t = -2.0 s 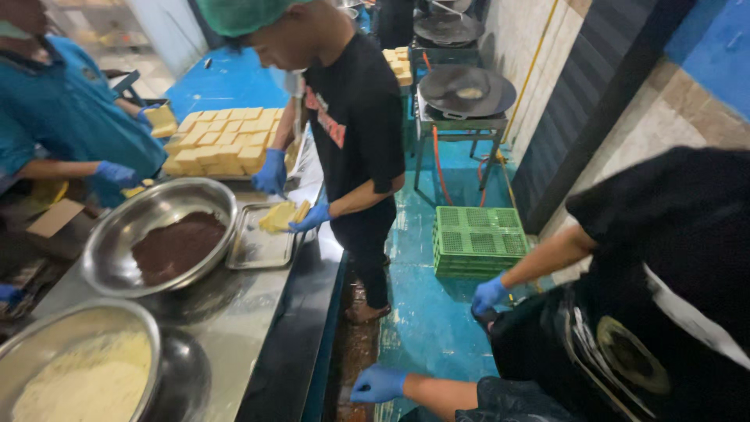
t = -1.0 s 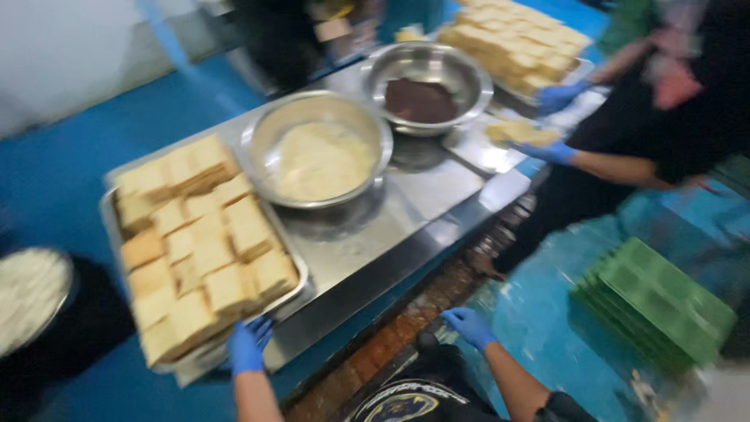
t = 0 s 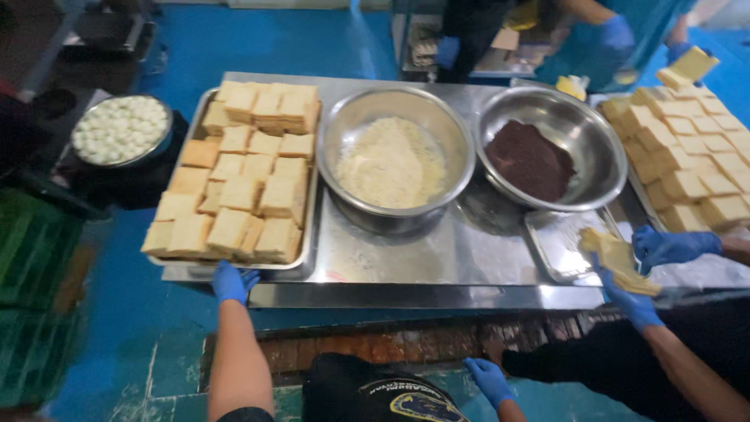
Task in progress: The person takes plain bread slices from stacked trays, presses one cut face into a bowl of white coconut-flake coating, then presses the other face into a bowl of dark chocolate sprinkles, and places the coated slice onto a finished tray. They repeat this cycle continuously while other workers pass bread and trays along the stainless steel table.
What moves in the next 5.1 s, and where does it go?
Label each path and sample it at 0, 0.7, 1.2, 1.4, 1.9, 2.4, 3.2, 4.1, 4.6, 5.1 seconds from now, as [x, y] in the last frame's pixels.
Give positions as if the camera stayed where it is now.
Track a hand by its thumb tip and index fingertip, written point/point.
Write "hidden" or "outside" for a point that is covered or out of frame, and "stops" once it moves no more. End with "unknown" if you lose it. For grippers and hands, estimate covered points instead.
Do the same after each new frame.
bread sandwich: hidden [601, 267] [601, 267] [601, 267] [601, 267] [547, 212] [455, 173] [476, 167] [507, 149] [517, 145]
left hand: [219, 249]/[235, 250] [293, 239]/[299, 237] [387, 226]/[387, 237] [405, 194]/[402, 202] [411, 183]/[407, 190] [411, 183]/[407, 188] [459, 184]/[453, 171] [455, 164]/[466, 165] [485, 145]/[497, 146] [508, 143]/[503, 141]
right hand: [457, 349]/[455, 357] [470, 345]/[468, 352] [453, 272]/[451, 279] [464, 267]/[459, 273] [539, 241]/[542, 240] [535, 215]/[561, 205] [453, 199]/[474, 162] [495, 176]/[505, 155] [524, 174]/[520, 164] [530, 179]/[522, 181]

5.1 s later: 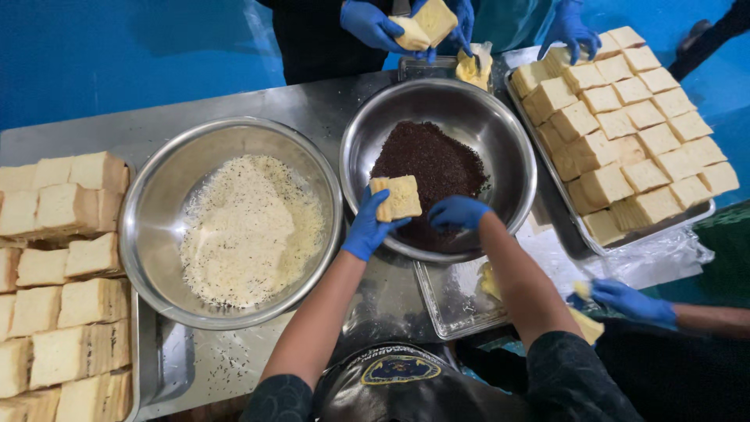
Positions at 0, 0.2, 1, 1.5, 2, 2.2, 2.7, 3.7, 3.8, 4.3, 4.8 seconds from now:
bread sandwich: [396, 197] [407, 194] [410, 196] [410, 195] [409, 196] [405, 196] [248, 201] [241, 228] [239, 227] [238, 225] [231, 226]
left hand: [384, 194]/[384, 181] [401, 185]/[399, 174] [402, 181]/[406, 174] [402, 181]/[403, 175] [400, 181]/[405, 173] [392, 180]/[405, 176] [231, 199]/[243, 183] [226, 215]/[240, 206] [225, 215]/[238, 205] [224, 213]/[235, 205] [217, 215]/[229, 205]
right hand: [429, 224]/[423, 223] [440, 189]/[433, 187] [425, 189]/[421, 188] [430, 193]/[422, 193] [427, 192]/[423, 190] [440, 186]/[438, 186] [307, 237]/[300, 220] [243, 214]/[242, 205] [242, 211]/[240, 202] [252, 216]/[246, 211] [248, 209]/[242, 205]

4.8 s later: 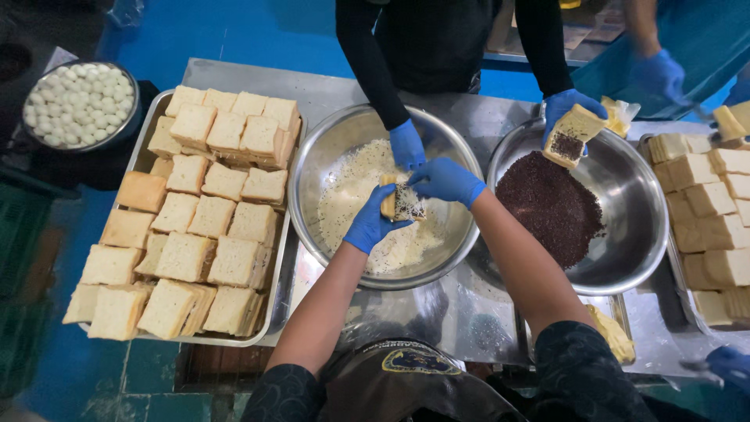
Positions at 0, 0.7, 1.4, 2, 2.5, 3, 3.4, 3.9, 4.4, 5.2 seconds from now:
bread sandwich: [403, 200] [382, 208] [245, 201] [250, 213] stops
bread sandwich: hidden hidden hidden [555, 299] [564, 301] [592, 328] [602, 269] [572, 226] [567, 214] [576, 218]
left hand: [391, 187]/[394, 182] [387, 195]/[360, 188] [274, 279]/[291, 265] [320, 267]/[345, 263] [483, 285]/[493, 287] [549, 316]/[542, 314] [554, 258]/[550, 243] [518, 219]/[525, 205] [537, 212]/[527, 197] [550, 206]/[540, 195]
right hand: [419, 190]/[412, 185] [397, 204]/[389, 205] [254, 205]/[258, 190] [382, 282]/[375, 262] [529, 295]/[561, 290] [548, 331]/[581, 320] [570, 293]/[589, 276] [541, 235]/[538, 217] [550, 251]/[543, 244] [576, 216]/[567, 214]

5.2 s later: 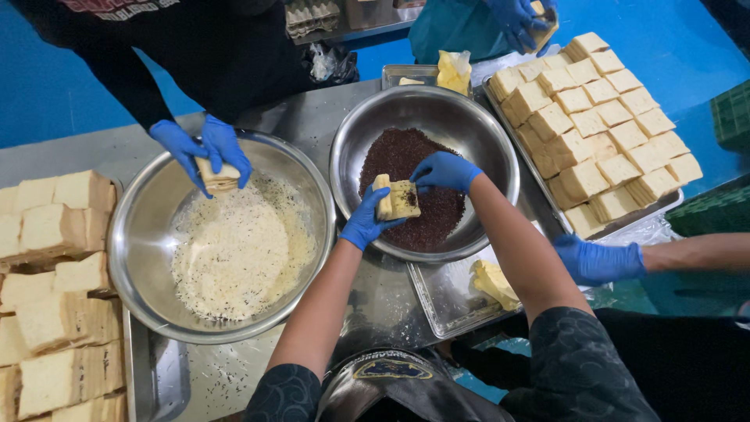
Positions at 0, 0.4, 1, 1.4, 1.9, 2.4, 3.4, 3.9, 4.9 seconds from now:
bread sandwich: [397, 198] [396, 199] [395, 199] [357, 201] [222, 225] [217, 251] [234, 249] [236, 257] outside
left hand: [385, 189]/[384, 177] [386, 188]/[384, 178] [384, 186]/[388, 178] [336, 194]/[350, 185] [205, 227]/[207, 204] [202, 249]/[205, 228] [214, 245]/[219, 231] [252, 271]/[213, 241] outside
right hand: [417, 189]/[412, 188] [412, 186]/[406, 185] [402, 187]/[396, 184] [413, 183]/[417, 166] [288, 267]/[286, 233] [280, 233]/[277, 222] [242, 234]/[238, 227] [260, 229]/[256, 235] outside

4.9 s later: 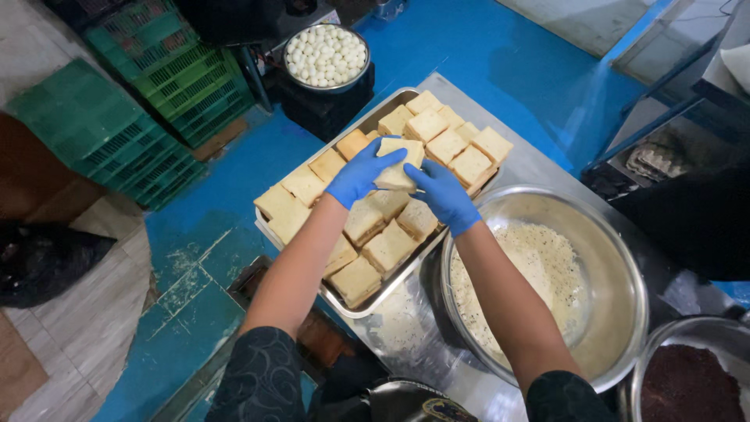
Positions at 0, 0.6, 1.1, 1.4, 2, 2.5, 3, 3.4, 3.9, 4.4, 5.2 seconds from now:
bread sandwich: [398, 163] [398, 189] stops
bread sandwich: hidden hidden outside outside outside outside outside outside outside outside [587, 317]
left hand: [400, 152]/[400, 138] [395, 196]/[401, 181] [396, 182]/[392, 153] [530, 317]/[540, 288] outside outside [679, 412]/[677, 393] outside/[687, 414] outside/[691, 421] outside [572, 297]/[579, 285]
right hand: [411, 166]/[406, 162] [588, 279]/[583, 259] outside outside outside outside outside outside outside outside [547, 359]/[554, 331]

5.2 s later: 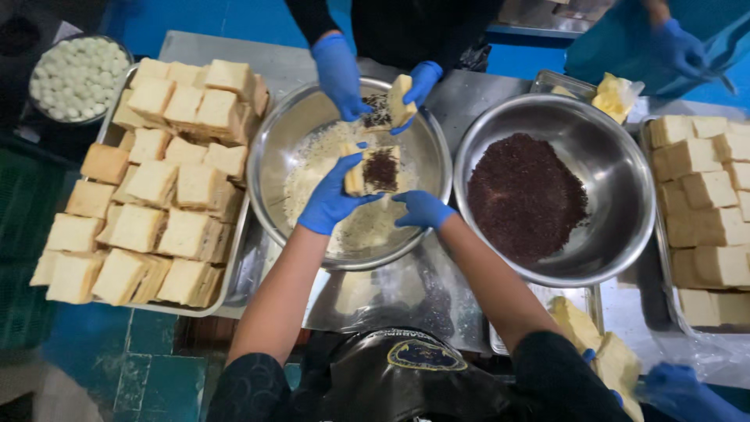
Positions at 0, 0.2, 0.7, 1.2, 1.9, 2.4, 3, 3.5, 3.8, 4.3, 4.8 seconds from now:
bread sandwich: [373, 171] [340, 179] [344, 189] [361, 194] [356, 193] [354, 195] [352, 182] [182, 168] [56, 203] [113, 220] [95, 172]
left hand: [354, 162]/[363, 147] [322, 167]/[333, 155] [335, 176]/[340, 166] [353, 176]/[358, 172] [347, 177]/[357, 173] [342, 179]/[350, 175] [350, 162]/[335, 151] [179, 155]/[187, 134] [67, 194]/[63, 172] [118, 201]/[117, 196] [135, 195]/[112, 184]
right hand: [392, 223]/[391, 196] [373, 223]/[388, 196] [384, 199]/[390, 189] [365, 186]/[368, 178] [365, 185]/[360, 175] [388, 173]/[390, 153] [364, 186]/[364, 174] [319, 172]/[314, 158] [338, 190]/[331, 181] [353, 198]/[344, 192] [527, 274]/[525, 261]

